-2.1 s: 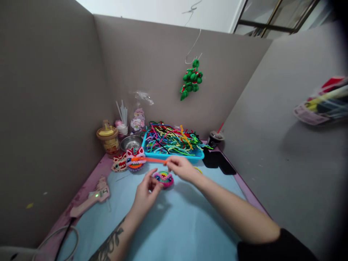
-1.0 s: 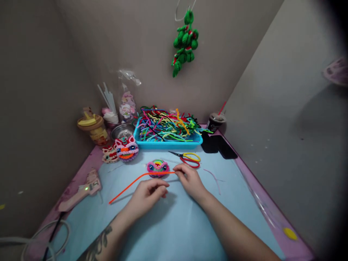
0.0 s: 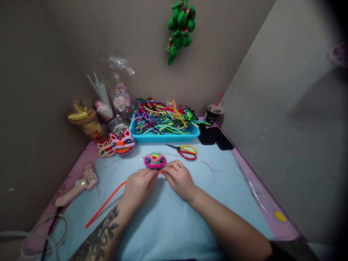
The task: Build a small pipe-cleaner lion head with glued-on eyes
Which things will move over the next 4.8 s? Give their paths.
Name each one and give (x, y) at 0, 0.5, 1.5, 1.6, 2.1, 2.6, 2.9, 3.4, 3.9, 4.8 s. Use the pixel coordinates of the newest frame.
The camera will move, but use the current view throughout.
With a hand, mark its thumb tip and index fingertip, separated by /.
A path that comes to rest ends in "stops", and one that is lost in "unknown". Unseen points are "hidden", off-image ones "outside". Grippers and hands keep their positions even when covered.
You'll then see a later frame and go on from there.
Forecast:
orange pipe cleaner: (121, 186) (122, 193) (123, 197) (162, 173) (161, 171) (162, 175) (161, 174) (160, 174) (120, 209) (161, 171)

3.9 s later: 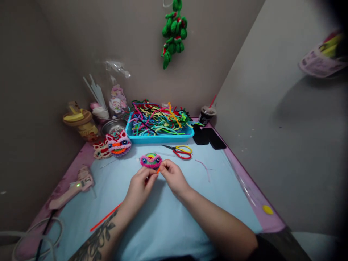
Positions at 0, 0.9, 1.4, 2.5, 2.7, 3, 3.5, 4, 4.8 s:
orange pipe cleaner: (117, 208) (157, 170) (148, 194) (153, 171) (113, 207) (116, 205) (147, 190) (106, 214) (156, 176)
right hand: (159, 167)/(161, 170) (158, 167)/(160, 172) (160, 173)/(154, 173) (157, 173)/(156, 173) (157, 172)/(157, 174) (158, 172)/(158, 173) (160, 172)/(155, 172) (158, 176)/(151, 175) (156, 177)/(154, 175)

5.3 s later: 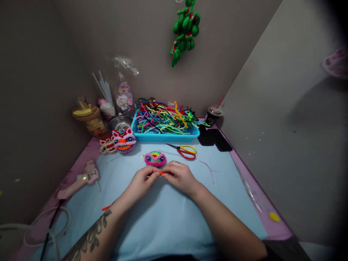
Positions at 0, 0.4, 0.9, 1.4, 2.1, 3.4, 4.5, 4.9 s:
orange pipe cleaner: (162, 173) (161, 173) (160, 173) (160, 170) (161, 168) (132, 175) (159, 172) (157, 169)
left hand: (160, 174)/(163, 176) (159, 173)/(161, 176) (161, 173)/(160, 177) (158, 170)/(159, 174) (160, 173)/(163, 174) (155, 174)/(160, 176) (158, 170)/(159, 174) (156, 167)/(156, 175)

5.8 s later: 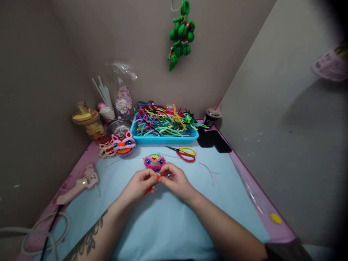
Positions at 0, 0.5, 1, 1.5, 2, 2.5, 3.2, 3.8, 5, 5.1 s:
orange pipe cleaner: (151, 187) (159, 174) (159, 171) (159, 176) (159, 175) (152, 189) (161, 172) (156, 172) (125, 189) (125, 190)
left hand: (160, 176)/(156, 183) (159, 176)/(161, 176) (159, 175)/(162, 174) (160, 177)/(162, 180) (160, 177)/(162, 178) (161, 178)/(163, 176) (159, 178)/(163, 174) (158, 174)/(159, 175) stops
right hand: (159, 178)/(159, 176) (163, 173)/(161, 175) (164, 174)/(157, 173) (160, 176)/(159, 176) (161, 174)/(159, 174) (164, 176)/(158, 174) (164, 173)/(161, 172) (162, 180)/(154, 172) (160, 177)/(160, 178) (161, 175)/(161, 178)

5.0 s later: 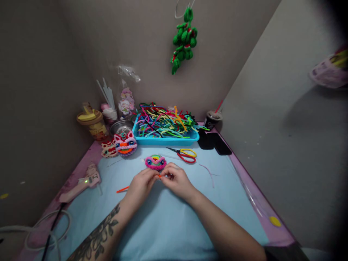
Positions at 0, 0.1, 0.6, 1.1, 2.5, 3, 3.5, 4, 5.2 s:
orange pipe cleaner: (127, 188) (126, 189) (160, 173) (160, 171) (162, 172) (160, 172) (157, 171) (158, 173) (148, 195)
right hand: (161, 177)/(161, 179) (162, 175)/(162, 178) (163, 173)/(163, 176) (164, 172)/(160, 173) (164, 171)/(166, 174) (165, 172)/(162, 174) (163, 175)/(156, 173) (161, 174)/(159, 172) (164, 179)/(159, 172)

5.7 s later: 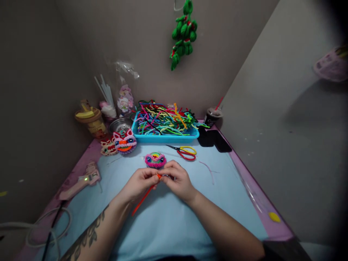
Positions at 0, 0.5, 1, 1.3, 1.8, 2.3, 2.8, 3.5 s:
orange pipe cleaner: (148, 192) (148, 190) (147, 192) (153, 186) (159, 179) stops

